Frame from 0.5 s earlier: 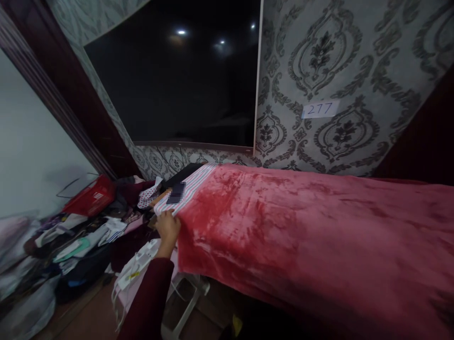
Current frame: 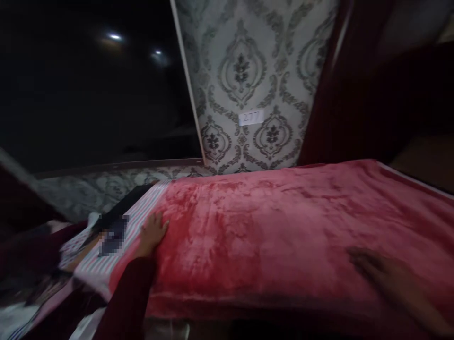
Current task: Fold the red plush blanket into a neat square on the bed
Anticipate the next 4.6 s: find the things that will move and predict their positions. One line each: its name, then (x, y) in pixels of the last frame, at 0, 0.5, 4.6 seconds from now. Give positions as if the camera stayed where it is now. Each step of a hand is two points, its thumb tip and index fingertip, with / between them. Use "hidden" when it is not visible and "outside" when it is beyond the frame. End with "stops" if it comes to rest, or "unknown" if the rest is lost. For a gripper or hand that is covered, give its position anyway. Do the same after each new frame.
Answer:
red plush blanket: (280, 236) (258, 218) (270, 211)
right hand: (350, 254)/(346, 251) (426, 212)/(415, 207) outside

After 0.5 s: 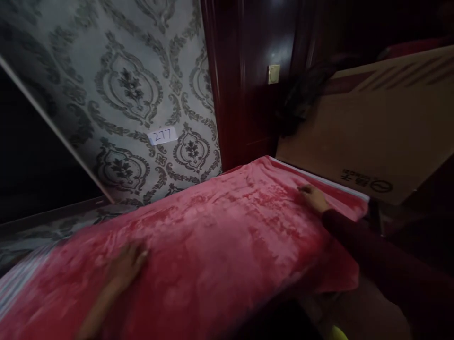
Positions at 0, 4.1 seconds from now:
red plush blanket: (202, 246) (208, 236)
right hand: (300, 193)/(296, 191) (354, 193)/(357, 197)

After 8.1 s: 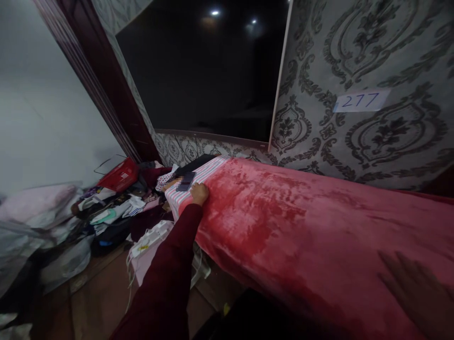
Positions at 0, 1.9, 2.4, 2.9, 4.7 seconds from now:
red plush blanket: (326, 241) (337, 246) (338, 244) (334, 247) (356, 254)
left hand: (205, 188)/(203, 188) (204, 180)/(203, 176) (202, 185)/(205, 183) (204, 185)/(205, 184) (190, 160)/(192, 160)

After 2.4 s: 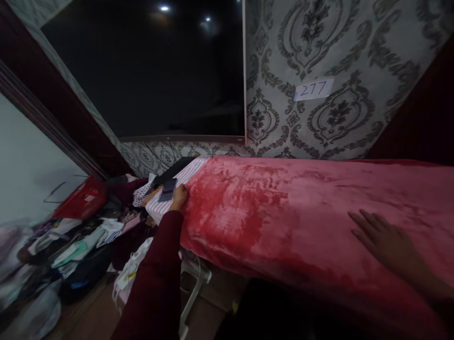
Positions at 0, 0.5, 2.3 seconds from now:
red plush blanket: (319, 217) (317, 221) (337, 222)
left hand: (187, 191)/(190, 189) (189, 191)/(190, 189) (168, 167)/(171, 167)

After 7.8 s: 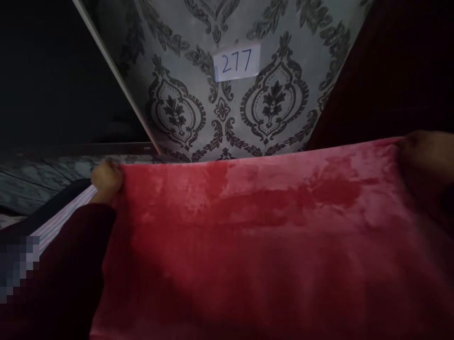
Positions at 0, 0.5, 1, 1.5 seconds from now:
red plush blanket: (284, 241) (278, 238) (292, 246) (326, 294)
left hand: (119, 167)/(116, 167) (139, 181)/(136, 183) unknown
right hand: (395, 139)/(397, 150) (360, 166)/(359, 170) (390, 282)/(363, 251) (439, 330)/(402, 281)

